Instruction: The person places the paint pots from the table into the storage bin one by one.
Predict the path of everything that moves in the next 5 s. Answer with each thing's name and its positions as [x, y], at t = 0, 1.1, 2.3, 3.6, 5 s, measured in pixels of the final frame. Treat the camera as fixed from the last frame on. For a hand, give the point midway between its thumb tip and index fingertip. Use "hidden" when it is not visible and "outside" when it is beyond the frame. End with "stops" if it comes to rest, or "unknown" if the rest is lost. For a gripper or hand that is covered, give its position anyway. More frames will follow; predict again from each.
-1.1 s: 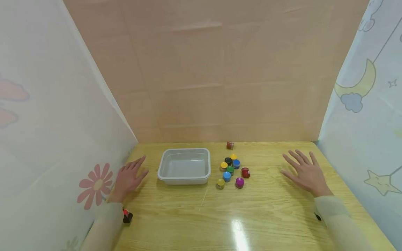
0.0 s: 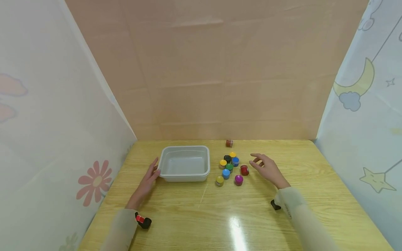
red paint pot: [244, 170] [243, 170] [244, 170] [233, 156] [198, 148]
right hand: [255, 160] [245, 168] [246, 169] [236, 154] [200, 146]

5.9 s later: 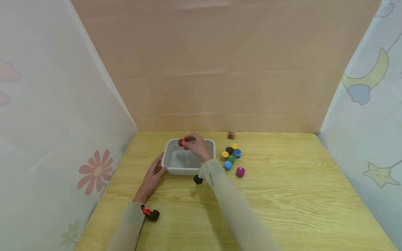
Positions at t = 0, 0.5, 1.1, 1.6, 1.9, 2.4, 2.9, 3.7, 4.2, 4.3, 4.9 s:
red paint pot: [182, 142] [181, 148] [181, 154] stops
right hand: [185, 141] [184, 146] [184, 153] [184, 153] [182, 152] [181, 153] [182, 151] [194, 148] [216, 152] [222, 153] [243, 162]

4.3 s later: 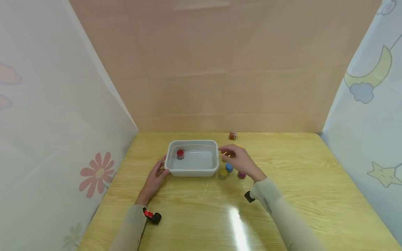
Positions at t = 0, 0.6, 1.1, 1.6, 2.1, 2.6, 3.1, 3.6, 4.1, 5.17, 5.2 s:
magenta paint pot: [242, 175] [242, 175] [242, 173] [242, 173] [242, 172] [242, 168] [239, 162] [229, 155] [221, 152] [209, 150] [208, 150]
right hand: [224, 154] [244, 163] [243, 171] [243, 175] [242, 174] [242, 169] [239, 162] [229, 156] [221, 153] [210, 151] [209, 151]

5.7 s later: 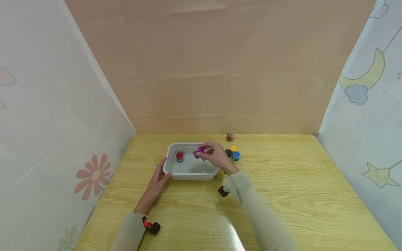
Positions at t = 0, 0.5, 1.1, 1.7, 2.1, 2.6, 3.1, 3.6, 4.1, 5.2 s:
magenta paint pot: [199, 152] [193, 150] [192, 148] [192, 148] [189, 146] [183, 145] [183, 147] [183, 151] [184, 155] [183, 162]
right hand: [200, 152] [195, 148] [192, 146] [190, 146] [186, 145] [183, 145] [183, 147] [183, 151] [184, 155] [185, 164]

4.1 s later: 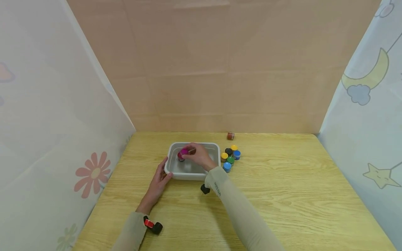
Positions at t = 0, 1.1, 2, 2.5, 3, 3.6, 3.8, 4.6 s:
magenta paint pot: [184, 153] [183, 161] [184, 162] [181, 162] stops
right hand: [184, 154] [185, 162] [185, 164] [184, 163] [183, 164] [182, 164] [182, 164] [186, 162]

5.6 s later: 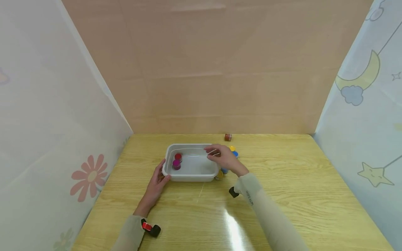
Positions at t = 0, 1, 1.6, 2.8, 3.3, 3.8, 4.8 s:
dark blue paint pot: [236, 154] [236, 154] [236, 154] [235, 156] [237, 154] [234, 151] [222, 147]
right hand: [209, 154] [234, 151] [239, 152] [239, 155] [241, 154] [238, 150] [225, 146]

